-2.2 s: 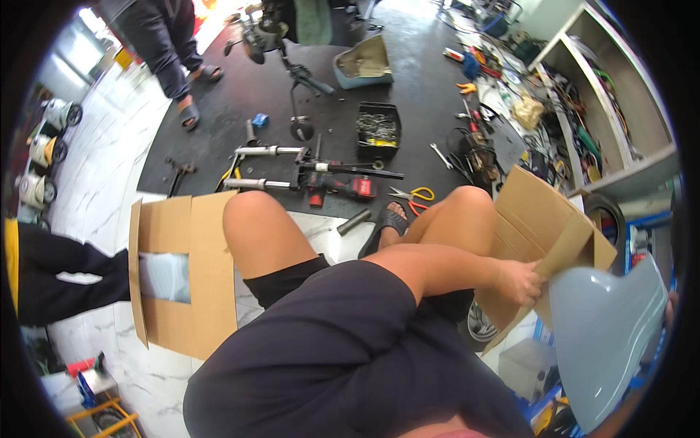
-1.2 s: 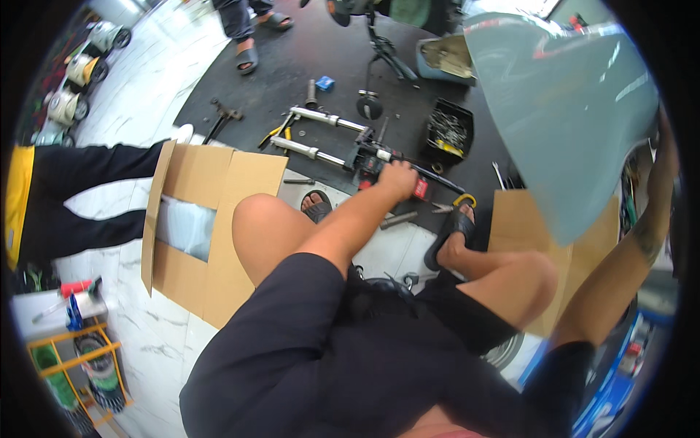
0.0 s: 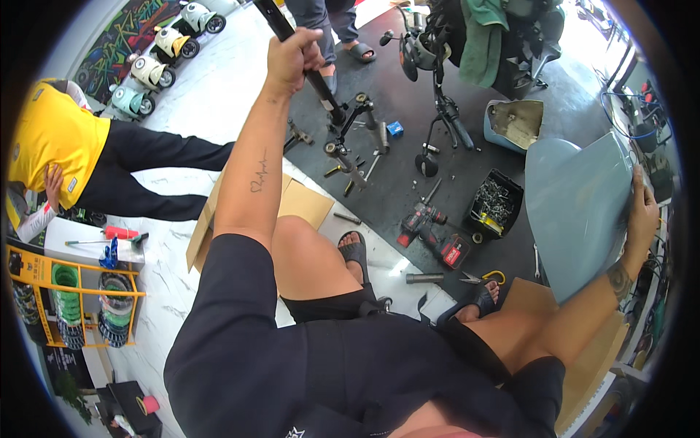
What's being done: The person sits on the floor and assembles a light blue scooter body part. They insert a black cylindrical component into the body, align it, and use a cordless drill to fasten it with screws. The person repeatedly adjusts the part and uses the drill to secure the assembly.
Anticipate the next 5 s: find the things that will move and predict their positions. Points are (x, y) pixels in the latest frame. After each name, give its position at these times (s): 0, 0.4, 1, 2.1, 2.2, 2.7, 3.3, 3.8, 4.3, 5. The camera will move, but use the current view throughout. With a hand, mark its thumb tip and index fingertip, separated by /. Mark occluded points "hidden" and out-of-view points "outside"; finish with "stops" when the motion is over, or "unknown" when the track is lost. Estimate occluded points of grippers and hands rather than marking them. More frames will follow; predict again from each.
light blue scooter fender: (576, 208) (527, 204) (479, 181) (388, 222) (381, 225) (358, 258) (335, 245) (400, 192) (495, 192) (443, 213)
scooter front fork with black steering tube: (326, 99) (337, 130) (333, 101) (350, 128) (357, 131) (408, 115) (425, 115) (396, 93) (363, 84) (345, 121)
left hand: (319, 36)/(309, 51) (343, 96)/(326, 109) (337, 84)/(341, 78) (348, 84)/(336, 54) (363, 100)/(371, 83) (397, 165)/(418, 118) (405, 167)/(417, 123) (392, 104)/(389, 81) (353, 85)/(356, 86) (334, 81)/(338, 79)
right hand: (636, 171)/(634, 182) (564, 164)/(580, 157) (495, 244)/(531, 207) (413, 220)/(463, 201) (403, 217)/(455, 198) (353, 257)/(415, 231) (335, 228)/(376, 217) (434, 161)/(475, 155) (615, 109)/(632, 163) (499, 270)/(519, 289)

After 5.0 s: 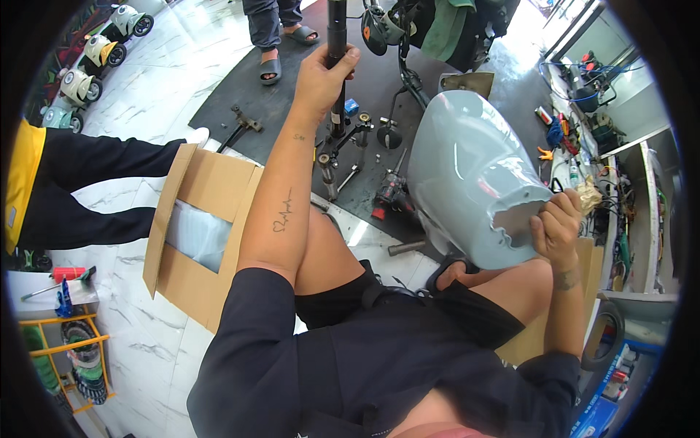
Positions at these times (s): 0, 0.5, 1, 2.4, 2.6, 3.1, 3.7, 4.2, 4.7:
light blue scooter fender: (472, 175) (458, 182) (458, 191) (450, 196) stops
scooter front fork with black steering tube: (338, 99) (341, 97) (342, 97) (343, 115) stops
left hand: (358, 53)/(357, 52) (342, 51)/(339, 48) (341, 46)/(336, 55) (354, 48)/(347, 58) stops
right hand: (530, 213)/(545, 224) (478, 198)/(494, 213) (479, 201)/(492, 214) (480, 199)/(493, 210) (479, 199)/(493, 210) (477, 201)/(492, 212) stops

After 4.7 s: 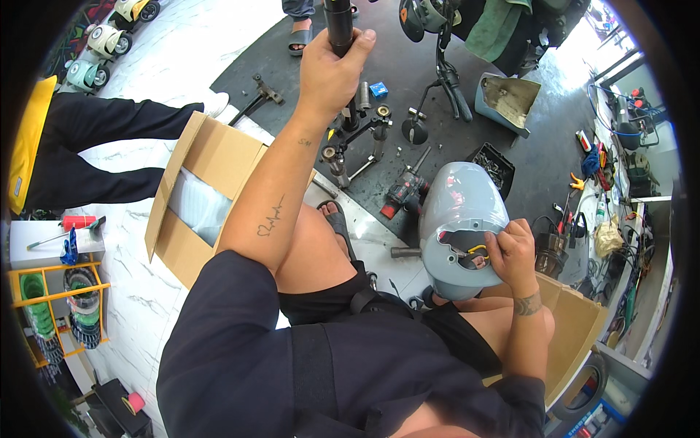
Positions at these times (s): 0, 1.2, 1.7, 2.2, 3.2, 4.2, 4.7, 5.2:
light blue scooter fender: (463, 222) (464, 219) (465, 221) (467, 223) (525, 193) (633, 271) (599, 240) (610, 234)
scooter front fork with black steering tube: (350, 114) (352, 108) (353, 108) (351, 104) (346, 104) (350, 97) (356, 106) (355, 102)
left hand: (372, 33)/(365, 45) (369, 34)/(362, 33) (368, 31)/(361, 34) (362, 29)/(359, 39) (364, 29)/(361, 35) (382, 47)/(378, 48) (369, 46)/(367, 48) (359, 44)/(356, 45)
right hand: (487, 233)/(501, 249) (486, 234)/(498, 247) (486, 235)/(498, 248) (494, 232)/(500, 246) (634, 208)/(616, 205) (628, 237)/(620, 220) (599, 242)/(590, 235) (590, 232)/(582, 226)

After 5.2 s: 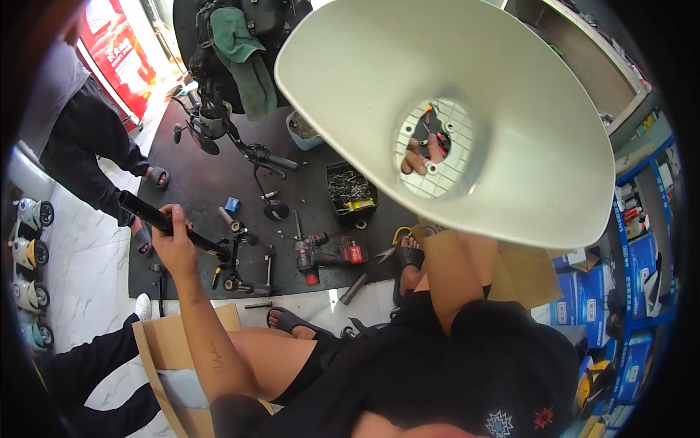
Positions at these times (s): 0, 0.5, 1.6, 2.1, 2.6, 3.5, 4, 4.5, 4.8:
light blue scooter fender: (446, 120) (389, 96) (350, 89) (200, 115) (198, 252) (187, 313) (217, 331) (228, 290) (242, 278)
scooter front fork with black steering tube: (206, 243) (206, 244) (206, 253) (239, 264) hidden hidden (162, 232) (165, 213) (180, 228)
left hand: (176, 207)/(176, 207) (174, 206)/(174, 207) (172, 195)/(184, 211) (197, 200)/(204, 197) (171, 252)/(175, 248) (125, 254)/(128, 224) (174, 244)/(168, 208) (159, 181)/(167, 181) (154, 182)/(165, 184)
right hand: (434, 138)/(418, 147) (477, 138)/(448, 133) (379, 9)/(406, 29) outside (164, 196)/(201, 157) (185, 279)/(206, 232) (202, 286)/(220, 248) (224, 260)/(201, 223) (256, 270)/(231, 248)

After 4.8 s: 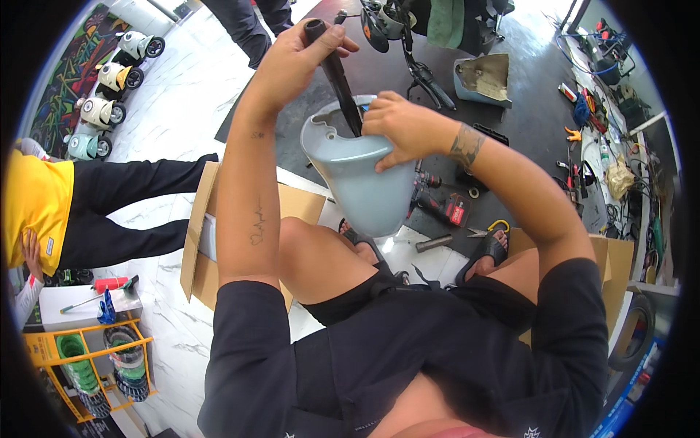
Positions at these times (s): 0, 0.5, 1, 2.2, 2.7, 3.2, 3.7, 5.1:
light blue scooter fender: (363, 170) (368, 179) (369, 178) (333, 138) (395, 184) (390, 184) stops
scooter front fork with black steering tube: (341, 88) (341, 112) (333, 126) hidden (364, 28) hidden hidden (358, 51)
left hand: (340, 32)/(346, 42) (354, 41)/(357, 53) (351, 34)/(358, 47) (372, 43)/(374, 50) (372, 55)/(370, 56) (342, 87)/(344, 84) (359, 85)/(359, 80) (356, 75)/(379, 51)
right hand: (382, 170)/(370, 137) (392, 191)/(386, 154) (389, 190)/(383, 137) (393, 185)/(395, 139) (394, 194)/(396, 156) (401, 195)/(395, 152) (397, 189)/(390, 143) (408, 190)/(405, 144)

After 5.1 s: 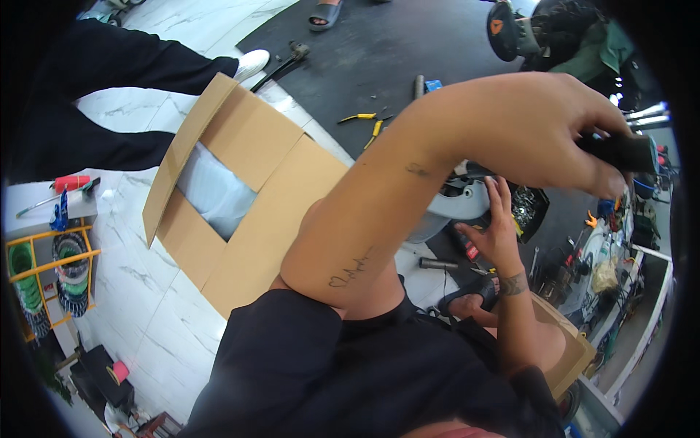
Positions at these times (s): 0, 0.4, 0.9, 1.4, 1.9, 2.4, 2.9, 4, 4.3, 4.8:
light blue scooter fender: (448, 206) (516, 241) (516, 251) (520, 240) (549, 249) (515, 259) (477, 248) (552, 251) (559, 246) (558, 246)
scooter front fork with black steering tube: (618, 151) (544, 184) (533, 185) (528, 176) (553, 209) (564, 120) (576, 142) (551, 228) (556, 223) (553, 221)
left hand: (617, 202)/(620, 161) (605, 137)/(595, 137) (591, 106)/(561, 115) (575, 88)/(551, 102) (598, 139)/(562, 142) (592, 151)/(571, 150) (604, 180)/(567, 167) (585, 171)/(567, 174) (583, 166)/(563, 173) (581, 165)/(554, 166)
right hand: (463, 226)/(489, 180) (551, 375)/(550, 347) outside/(561, 413) (528, 230)/(533, 216) (524, 295)/(533, 268) (544, 293)/(553, 263) (549, 279)/(553, 254) (539, 282)/(546, 258) (535, 282)/(543, 259) (529, 290)/(536, 264)

